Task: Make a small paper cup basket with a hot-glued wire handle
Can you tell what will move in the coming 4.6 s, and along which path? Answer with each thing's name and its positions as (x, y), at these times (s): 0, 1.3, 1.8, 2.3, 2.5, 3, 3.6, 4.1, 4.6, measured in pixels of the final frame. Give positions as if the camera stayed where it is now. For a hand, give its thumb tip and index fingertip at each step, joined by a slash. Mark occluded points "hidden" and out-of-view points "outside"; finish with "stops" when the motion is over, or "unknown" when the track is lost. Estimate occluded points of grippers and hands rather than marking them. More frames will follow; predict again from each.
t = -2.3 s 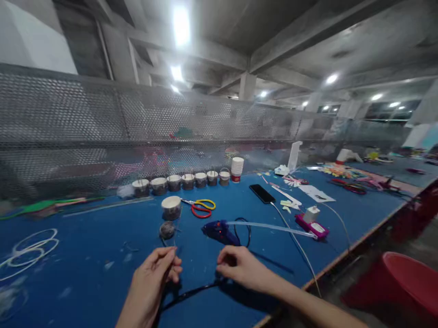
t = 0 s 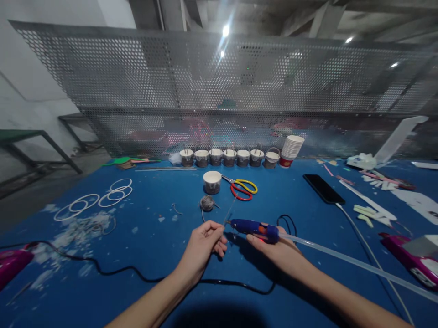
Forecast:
thin wire piece: (228, 214) (229, 213) (227, 211) (226, 208) (225, 208) (225, 212) (223, 209) stops
left hand: (227, 227)/(224, 233) (227, 227)/(224, 234) (225, 226)/(223, 232) (225, 226)/(221, 231) (224, 226)/(221, 231) (225, 231)/(224, 233) (223, 228)/(220, 230) (218, 230)/(219, 235) (223, 231)/(221, 236)

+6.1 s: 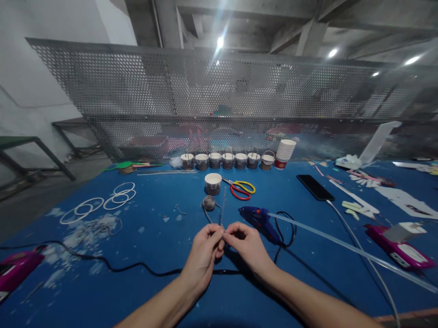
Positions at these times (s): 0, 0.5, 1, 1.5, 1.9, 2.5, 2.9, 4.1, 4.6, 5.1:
blue hot glue gun: (256, 216) (256, 216) (256, 216) (256, 216) (256, 216) (256, 214) (257, 223) stops
right hand: (223, 234)/(226, 238) (225, 234)/(227, 237) (226, 233)/(227, 237) (226, 235)/(228, 240) (241, 249)/(242, 249) (254, 220)/(255, 221) (252, 233)/(257, 239) (250, 234)/(257, 241) (252, 232)/(256, 241) (252, 232)/(258, 244)

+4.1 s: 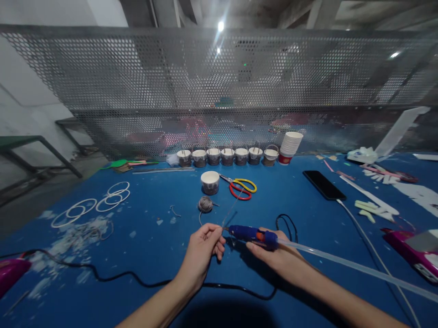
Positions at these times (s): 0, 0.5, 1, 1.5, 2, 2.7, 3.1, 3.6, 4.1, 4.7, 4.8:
blue hot glue gun: (253, 236) (255, 233) (255, 234) (262, 221) (260, 221) stops
thin wire piece: (229, 217) (229, 217) (229, 216) (226, 214) (221, 210) (217, 206) stops
left hand: (224, 226)/(223, 233) (224, 228)/(223, 234) (224, 228)/(222, 234) (222, 226)/(221, 232) (220, 226)/(217, 231) (216, 227)/(215, 230) (217, 228)/(216, 227) (219, 232)/(217, 231) (217, 231)/(212, 238) (215, 233)/(213, 238) (217, 233)/(215, 237)
right hand: (249, 242)/(257, 250) (251, 241)/(255, 250) (250, 241)/(257, 254) (255, 227)/(261, 244) unknown

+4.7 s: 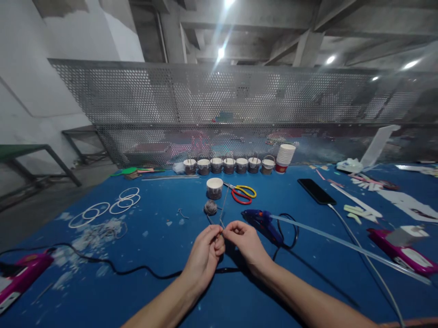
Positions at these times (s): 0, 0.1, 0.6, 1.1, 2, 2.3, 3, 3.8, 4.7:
blue hot glue gun: (258, 219) (258, 219) (258, 219) (258, 219) (258, 219) (258, 219) (261, 219) (292, 199) (258, 227)
thin wire piece: (224, 207) (224, 206) (224, 207) (221, 208) (217, 203) (218, 203) (204, 159) (214, 179) (229, 212)
ball of gray twine: (211, 208) (211, 208) (211, 208) (211, 208) (211, 208) (211, 208) (219, 208) (240, 213) (240, 213)
left hand: (222, 228)/(220, 233) (225, 228)/(222, 232) (226, 229)/(223, 232) (226, 230)/(223, 232) (222, 227)/(219, 229) (222, 227)/(220, 228) (208, 178)/(202, 177) (216, 194)/(209, 196) (228, 219)/(225, 227)
right hand: (223, 232)/(226, 235) (224, 231)/(226, 234) (223, 233)/(227, 235) (223, 232)/(227, 234) (221, 241)/(225, 241) (222, 246)/(227, 246) (274, 225)/(274, 222) (283, 205)/(279, 209) (252, 234)/(251, 239)

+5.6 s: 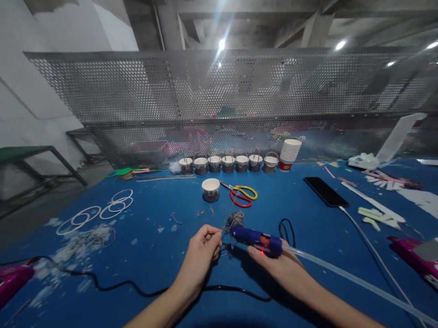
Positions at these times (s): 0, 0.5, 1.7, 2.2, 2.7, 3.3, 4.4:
blue hot glue gun: (257, 240) (257, 242) (257, 239) (258, 242) (288, 210) (283, 206) (284, 211)
thin wire piece: (227, 221) (227, 223) (227, 224) (227, 223) (223, 213) stops
left hand: (224, 230)/(221, 237) (226, 231)/(221, 238) (225, 231)/(222, 238) (225, 231)/(222, 238) (223, 228)/(219, 235) (226, 232)/(222, 237) (228, 238)/(224, 239)
right hand: (250, 247)/(256, 261) (251, 250)/(255, 265) (251, 250)/(258, 265) (252, 251)/(258, 268) (278, 215)/(278, 231) (278, 210)/(278, 210) (224, 239)/(225, 247)

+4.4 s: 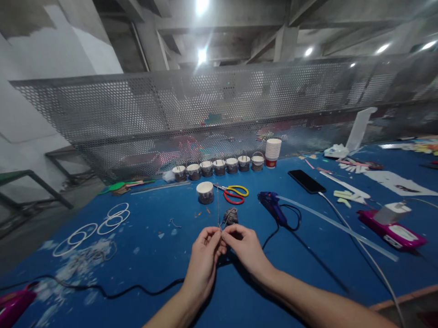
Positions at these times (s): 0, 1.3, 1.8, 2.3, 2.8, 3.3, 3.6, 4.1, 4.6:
left hand: (224, 231)/(221, 233) (226, 236)/(222, 240) (229, 237)/(224, 237) (228, 239)/(225, 236) (229, 240)/(225, 241) (230, 239)/(224, 240) stops
right hand: (220, 232)/(222, 240) (224, 240)/(224, 240) (226, 238)/(226, 241) (228, 237)/(227, 239) (228, 238)/(228, 239) (230, 240)/(229, 240) (232, 241)/(230, 241) (232, 246)/(233, 246) (235, 254)/(236, 256)

